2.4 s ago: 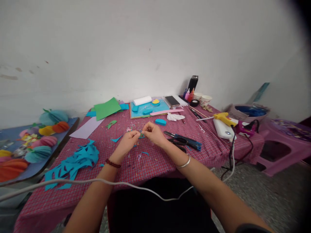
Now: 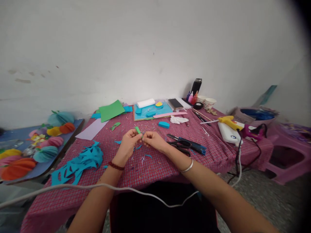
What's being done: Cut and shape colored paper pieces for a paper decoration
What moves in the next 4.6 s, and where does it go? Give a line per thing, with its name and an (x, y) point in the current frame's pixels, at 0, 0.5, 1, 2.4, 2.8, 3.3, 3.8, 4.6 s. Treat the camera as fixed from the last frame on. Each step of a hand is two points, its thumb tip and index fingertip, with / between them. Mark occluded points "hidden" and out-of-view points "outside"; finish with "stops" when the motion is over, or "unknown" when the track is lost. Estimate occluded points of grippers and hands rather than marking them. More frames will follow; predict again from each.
small green paper strip: (138, 131) (139, 132) (139, 134) (138, 132) (131, 130) (128, 130) (128, 130) (130, 132)
black-handled scissors: (177, 146) (177, 146) (177, 146) (177, 146) (172, 147) (155, 150) (144, 147) (147, 147)
left hand: (143, 134)/(140, 134) (142, 134)/(142, 135) (143, 136)/(144, 136) (142, 135)/(140, 137) (134, 132)/(132, 133) (133, 131)/(131, 133) (132, 132)/(130, 134) (134, 134)/(132, 136)
right hand: (142, 139)/(145, 142) (143, 138)/(146, 141) (146, 131)/(147, 136) (144, 136)/(145, 137) (181, 150)/(177, 145) (161, 153)/(156, 139) (155, 149)/(147, 142) (153, 151)/(148, 144)

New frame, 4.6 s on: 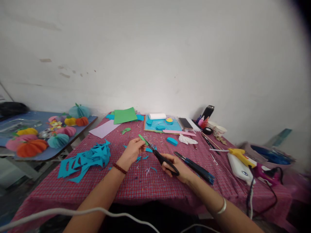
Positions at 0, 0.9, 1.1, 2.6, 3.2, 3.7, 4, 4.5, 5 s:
small green paper strip: (143, 139) (146, 141) (146, 142) (157, 147) (158, 148) (155, 148) (156, 145) (155, 146) (154, 149)
black-handled scissors: (161, 159) (161, 159) (161, 159) (172, 168) stops
left hand: (146, 142)/(144, 144) (148, 145)/(147, 146) (149, 145)/(147, 145) (157, 151)/(155, 152) (157, 154)/(155, 155) (157, 150)/(155, 152) (147, 138)/(148, 143) (158, 152)/(158, 150) (158, 152)/(158, 152)
right hand: (162, 164)/(156, 156) (161, 163)/(156, 155) (161, 162)/(156, 154) (157, 154)/(160, 157) (162, 154)/(159, 149) (162, 153)/(163, 155) (160, 151)/(162, 154) (158, 151)/(160, 154) (160, 152)/(158, 157)

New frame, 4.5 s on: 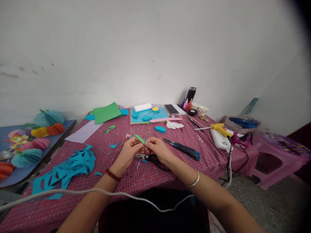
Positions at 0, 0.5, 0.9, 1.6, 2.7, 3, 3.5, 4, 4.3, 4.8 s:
small green paper strip: (140, 140) (139, 143) (139, 140) (131, 137) (128, 137) (130, 138) (135, 141) (135, 141) (136, 142) (131, 138)
black-handled scissors: (153, 159) (153, 159) (153, 159) (151, 160) (146, 153) (146, 152) (150, 153) (150, 154) (150, 154) (155, 154)
left hand: (144, 145)/(144, 143) (144, 145)/(144, 145) (143, 144)/(142, 143) (135, 139)/(132, 139) (133, 138)/(130, 140) (135, 141)/(133, 142) (137, 142)/(136, 146) (138, 144)/(137, 146) (138, 144)/(137, 147) (133, 138)/(131, 141)
right hand: (144, 144)/(147, 146) (146, 145)/(145, 150) (144, 145)/(146, 148) (165, 164)/(157, 157) (152, 158)/(145, 149) (152, 157)/(145, 149) (154, 158)/(147, 149) (153, 160)/(147, 149) (153, 160)/(147, 150) (162, 159)/(153, 151)

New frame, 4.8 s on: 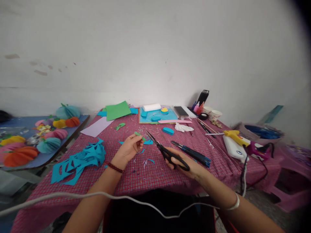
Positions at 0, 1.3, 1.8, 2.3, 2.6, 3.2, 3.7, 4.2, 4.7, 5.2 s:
small green paper strip: (140, 137) (137, 132) (137, 132) (137, 131) (140, 132) (141, 131) (140, 130) (142, 132) stops
black-handled scissors: (167, 153) (159, 155) (158, 154) (158, 154) (159, 153) (155, 153) (161, 151) (157, 152) stops
left hand: (142, 137)/(140, 139) (133, 133)/(136, 134) (133, 133)/(135, 134) (133, 132)/(135, 134) (137, 133)/(138, 135) (139, 134)/(140, 136) (136, 132)/(135, 135) (140, 133)/(136, 138) stops
right hand: (171, 160)/(161, 151) (164, 157)/(157, 156) (164, 157)/(156, 155) (164, 157)/(157, 156) (164, 156)/(157, 155) (159, 155)/(153, 156) (163, 154)/(157, 150) (158, 155)/(153, 148) stops

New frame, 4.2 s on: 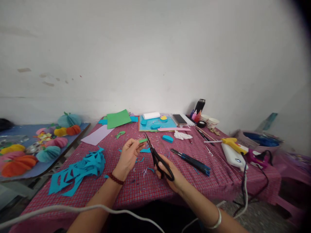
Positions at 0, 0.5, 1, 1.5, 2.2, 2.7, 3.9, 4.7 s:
small green paper strip: (143, 140) (143, 141) (144, 141) (135, 141) (143, 141) stops
black-handled scissors: (157, 160) (157, 159) (157, 159) (158, 161) (163, 166) stops
right hand: (158, 163)/(153, 156) (158, 162)/(153, 157) (157, 162)/(153, 158) (158, 165)/(154, 158) (168, 170)/(158, 164) (169, 169)/(161, 168) stops

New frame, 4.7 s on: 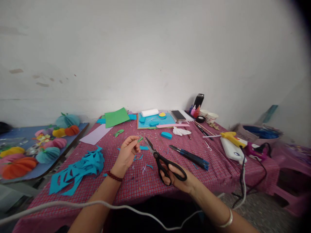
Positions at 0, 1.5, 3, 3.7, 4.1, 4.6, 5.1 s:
small green paper strip: (140, 140) (146, 142) (144, 146) (147, 144) (151, 148) (148, 151) (150, 146)
left hand: (138, 141)/(137, 139) (146, 145)/(145, 138) (144, 148)/(143, 147) (143, 141)/(143, 147) (152, 152)/(149, 155) (150, 148)/(151, 156) (153, 150)/(151, 156)
right hand: (169, 166)/(161, 165) (168, 164)/(161, 163) (166, 158)/(161, 153) (152, 145)/(155, 148) (153, 144)/(155, 146) (152, 147)/(154, 150) (152, 147)/(152, 150)

